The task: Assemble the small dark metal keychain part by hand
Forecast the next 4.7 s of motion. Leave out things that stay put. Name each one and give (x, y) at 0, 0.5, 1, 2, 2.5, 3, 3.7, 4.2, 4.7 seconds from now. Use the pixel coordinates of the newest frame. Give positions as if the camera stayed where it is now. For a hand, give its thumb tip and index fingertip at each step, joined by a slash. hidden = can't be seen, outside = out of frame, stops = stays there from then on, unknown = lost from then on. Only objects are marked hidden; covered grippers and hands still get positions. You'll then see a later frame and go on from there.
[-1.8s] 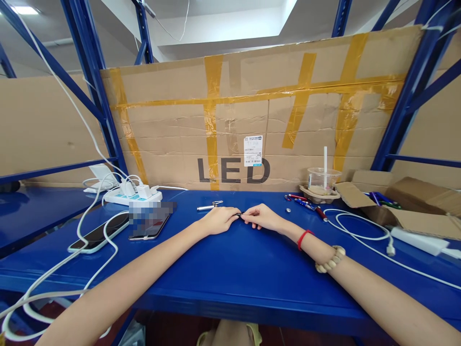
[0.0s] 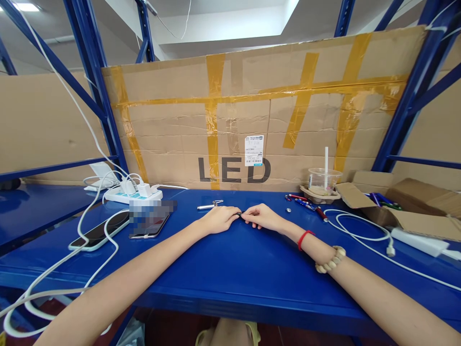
left hand: (239, 215)/(243, 216) (240, 216)/(245, 213) (238, 211)/(242, 211) (238, 211)/(241, 210) (237, 209)/(240, 207) (236, 209)/(242, 206) (237, 213)/(238, 215) (237, 214)/(239, 215) (238, 210)/(246, 210)
right hand: (240, 217)/(243, 222) (242, 213)/(245, 220) (241, 207)/(243, 211) (241, 209)/(243, 212) (241, 208)/(242, 211) (240, 208)/(243, 211) (244, 210)/(242, 215) (239, 211)/(243, 216) (239, 208)/(242, 218)

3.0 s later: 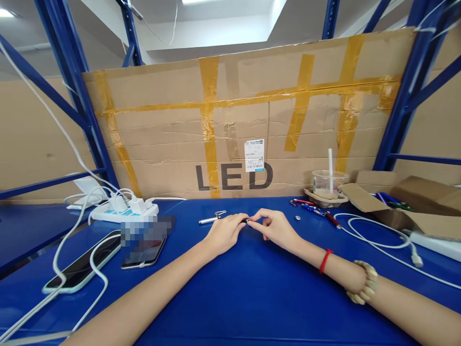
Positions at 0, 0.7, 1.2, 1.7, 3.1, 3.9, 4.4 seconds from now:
small black metal keychain with clasp: (246, 220) (246, 225) (246, 226) (247, 224) (250, 225) (249, 223) (254, 227)
left hand: (243, 223)/(250, 218) (246, 229)/(247, 230) (246, 229)/(248, 230) (247, 225)/(255, 223) (248, 227)/(255, 226) (246, 225)/(253, 225) (245, 230)/(256, 230)
right hand: (248, 222)/(251, 224) (254, 225)/(252, 230) (248, 227)/(253, 231) (247, 222)/(250, 233) (252, 223)/(245, 221) (247, 231)/(250, 239) (249, 233)/(253, 247)

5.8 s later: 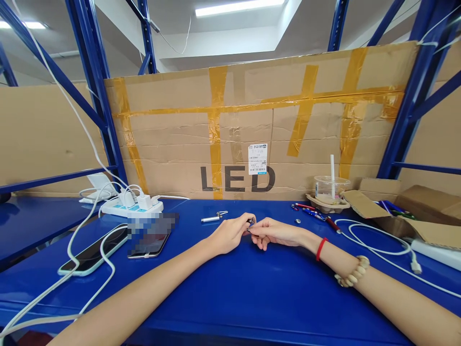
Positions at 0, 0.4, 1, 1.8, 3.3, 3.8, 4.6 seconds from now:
right hand: (250, 230)/(252, 241) (247, 229)/(255, 239) (246, 227)/(252, 240) (253, 235)/(255, 241) (247, 240)/(247, 249) (244, 242)/(251, 251) (243, 243)/(255, 252)

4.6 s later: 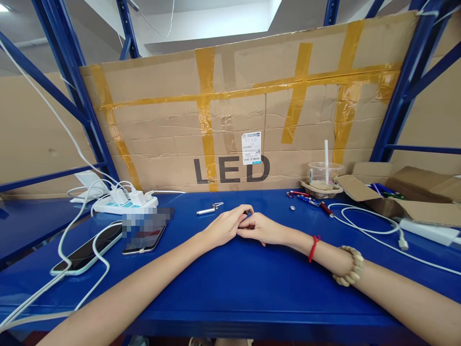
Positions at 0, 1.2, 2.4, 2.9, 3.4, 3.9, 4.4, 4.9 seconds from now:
small black metal keychain with clasp: (248, 212) (240, 206) (237, 209) (236, 210) (236, 211) stops
left hand: (245, 216)/(255, 213) (238, 209)/(244, 205) (241, 206)/(242, 210) (242, 205)/(242, 208) (244, 205)/(243, 208) (241, 207)/(240, 213) (238, 205)/(241, 208) (242, 207)/(245, 208)
right hand: (237, 233)/(249, 240) (245, 212)/(245, 221) (245, 204)/(238, 200) (246, 204)/(238, 200) (245, 205)/(238, 202) (246, 205)/(239, 204) (247, 206)/(239, 204) (246, 211)/(238, 197)

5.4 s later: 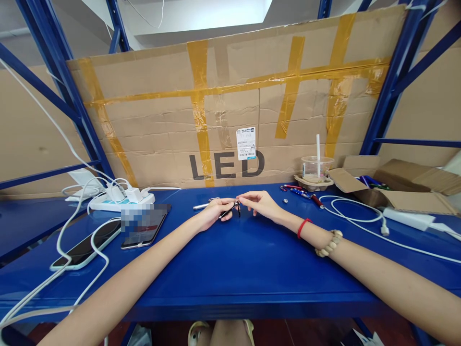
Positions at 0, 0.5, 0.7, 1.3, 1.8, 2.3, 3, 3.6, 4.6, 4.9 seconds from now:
left hand: (238, 204)/(244, 204) (238, 203)/(244, 201) (239, 204)/(244, 202) (240, 205)/(245, 203) (238, 203)/(240, 202) (233, 201)/(237, 197) (235, 202)/(238, 197) (241, 208)/(241, 202) (240, 209)/(238, 209) (236, 203)/(235, 203)
right hand: (240, 199)/(236, 199) (240, 200)/(236, 199) (239, 201)/(235, 202) (235, 208)/(235, 208) (235, 212)/(234, 208) (238, 202)/(239, 207) (238, 207)/(239, 203) (239, 201)/(241, 201) (235, 202)/(240, 206) (237, 199)/(236, 201)

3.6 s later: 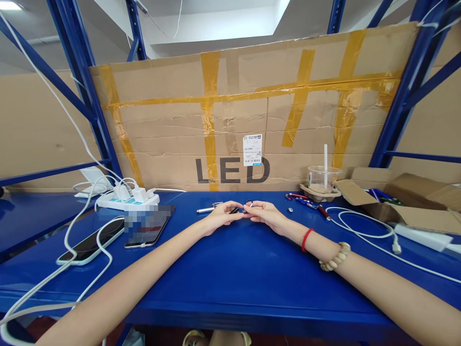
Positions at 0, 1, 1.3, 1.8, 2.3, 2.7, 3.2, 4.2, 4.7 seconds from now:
left hand: (245, 214)/(245, 208) (244, 215)/(242, 215) (240, 209)/(239, 209) (240, 205)/(239, 206) (239, 203)/(239, 207) (238, 202)/(238, 206) (239, 204)/(238, 211) (240, 210)/(246, 215) (241, 210)/(248, 204)
right hand: (243, 207)/(246, 207) (240, 208)/(244, 212) (241, 205)/(240, 206) (237, 212)/(234, 209) (239, 208)/(237, 202) (239, 208)/(238, 203) (239, 207)/(241, 207) stops

